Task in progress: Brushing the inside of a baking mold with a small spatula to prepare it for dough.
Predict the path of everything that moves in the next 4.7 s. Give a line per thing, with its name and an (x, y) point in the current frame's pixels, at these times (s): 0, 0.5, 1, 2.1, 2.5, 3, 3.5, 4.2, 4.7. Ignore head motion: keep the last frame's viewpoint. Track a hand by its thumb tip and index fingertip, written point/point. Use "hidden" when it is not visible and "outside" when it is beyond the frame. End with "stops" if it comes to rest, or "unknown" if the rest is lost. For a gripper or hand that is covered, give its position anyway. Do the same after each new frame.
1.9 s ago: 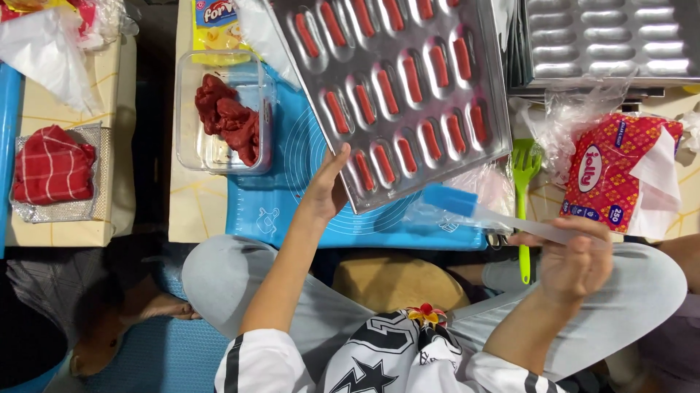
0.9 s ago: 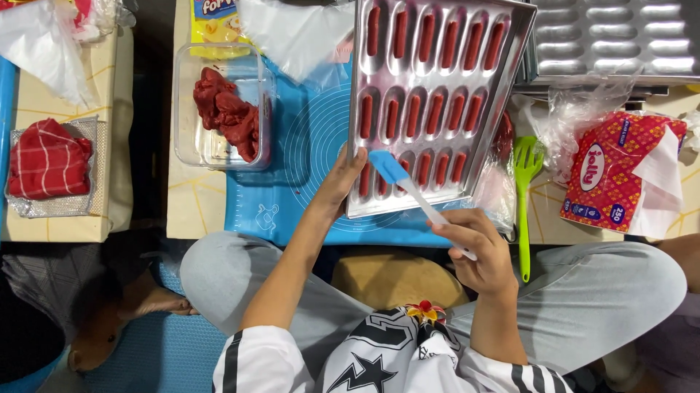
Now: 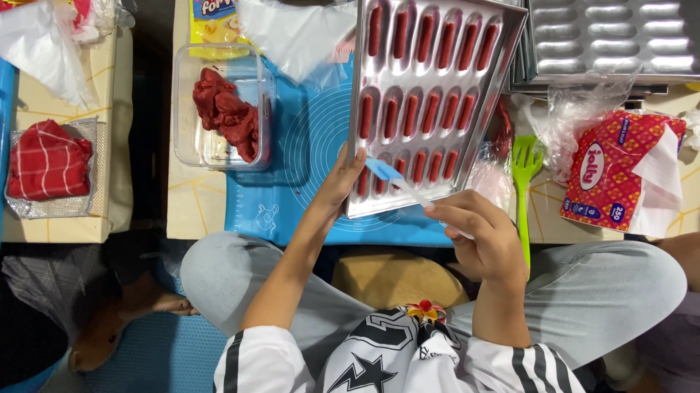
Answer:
small blue spatula with clear handle: (416, 195) (415, 188) (396, 232) (417, 229) (413, 231) (411, 230) (410, 230) (408, 232) (407, 235)
left hand: (364, 146)/(368, 131) (362, 149)/(360, 131) (354, 143)/(355, 118) (342, 145)/(348, 127) stops
right hand: (451, 231)/(427, 207) (448, 221)/(425, 201) (420, 259)/(399, 248) (439, 260)/(419, 246) (434, 260)/(416, 249) (431, 261)/(414, 250) (431, 259)/(415, 249) (428, 263)/(412, 254) (429, 264)/(412, 255)

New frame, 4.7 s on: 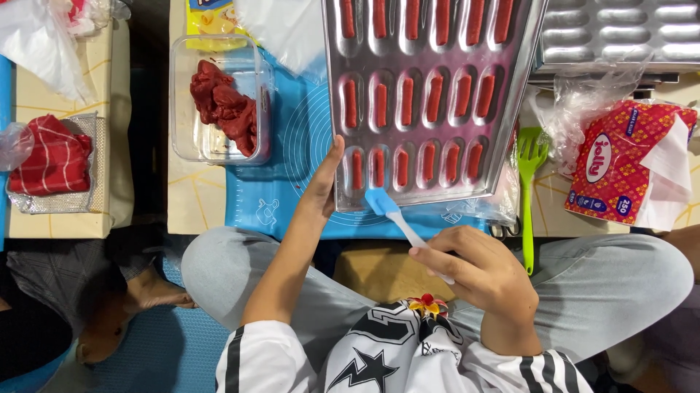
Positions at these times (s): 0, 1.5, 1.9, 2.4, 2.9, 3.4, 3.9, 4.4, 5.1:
metal baking mold tray with red dough strips: (424, 93) (433, 105) (429, 97) (424, 95) (424, 96) (427, 96) (428, 99) (435, 107) (421, 95)
small blue spatula with clear handle: (408, 231) (447, 202) (445, 235) (430, 240) (428, 234) (431, 231) (452, 227) (475, 201) (507, 228)
right hand: (430, 261)/(413, 252) (478, 238)/(460, 224) (461, 264)/(449, 256) (440, 280)/(434, 263) (438, 265)/(428, 258) (440, 263)/(432, 255) (467, 260)/(462, 252) (494, 235)/(496, 221) (513, 247)/(535, 242)

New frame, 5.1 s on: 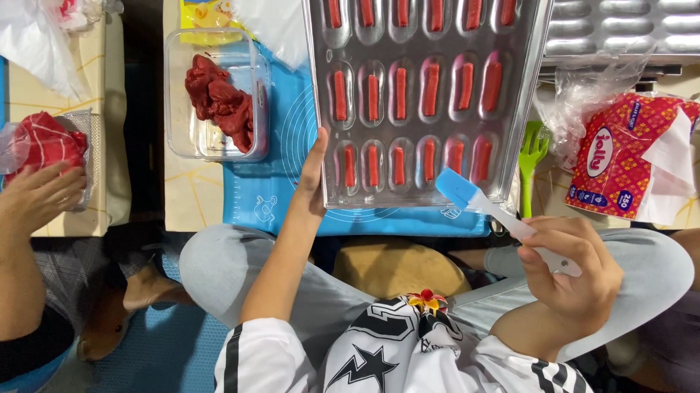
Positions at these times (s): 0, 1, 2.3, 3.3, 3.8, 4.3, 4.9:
small blue spatula with clear handle: (507, 222) (494, 225) (439, 239) (525, 216) (536, 221) (535, 210) (497, 209)
right hand: (513, 241)/(536, 236) (497, 243)/(516, 237) (424, 273)/(437, 267) (532, 237)/(551, 238) (562, 237)/(575, 237) (558, 225)/(572, 220) (508, 248)/(506, 231)

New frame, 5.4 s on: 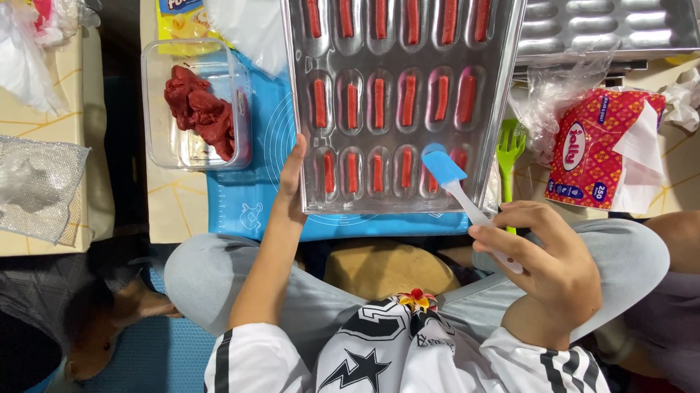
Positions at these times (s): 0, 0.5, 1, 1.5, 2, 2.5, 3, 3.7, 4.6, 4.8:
metal baking mold tray with red dough strips: (396, 97) (381, 85) (384, 86) (386, 87) (384, 89) (384, 89) (381, 89) (374, 83) stops
small blue spatula with clear handle: (470, 209) (481, 242) (472, 234) (473, 240) (452, 237) (511, 228) (509, 192) (506, 222) (485, 237) (512, 246)
left hand: (305, 139)/(321, 112) (291, 132)/(314, 108) (293, 132)/(315, 109) (294, 133)/(315, 111) (297, 135)/(317, 110) (296, 136)/(316, 112) (293, 135)/(313, 111) (286, 133)/(310, 108) (288, 130)/(309, 105) (293, 128)/(311, 106)
right hand: (479, 250)/(481, 229) (481, 281)/(487, 261) (479, 273)/(480, 255) (471, 277)/(476, 259) (456, 273)/(450, 247) (505, 252)/(522, 243) (505, 216)/(520, 203) (496, 241)/(518, 237) (470, 257)/(481, 248) (494, 272)/(513, 260)

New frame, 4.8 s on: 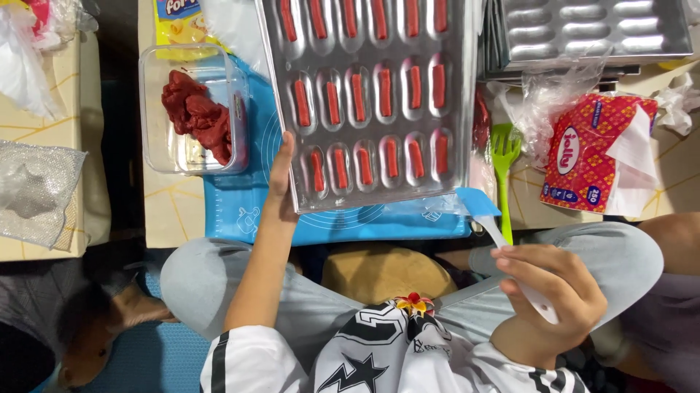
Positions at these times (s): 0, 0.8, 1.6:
metal baking mold tray with red dough strips: (372, 92) (310, 51) (200, 35)
small blue spatula with clear handle: (504, 251) (553, 227) (420, 130)
left hand: (291, 137)/(309, 115) (263, 133)/(271, 106) (202, 117)/(208, 96)
right hand: (488, 276)/(506, 265) (537, 249)/(547, 235) (437, 147)/(432, 144)

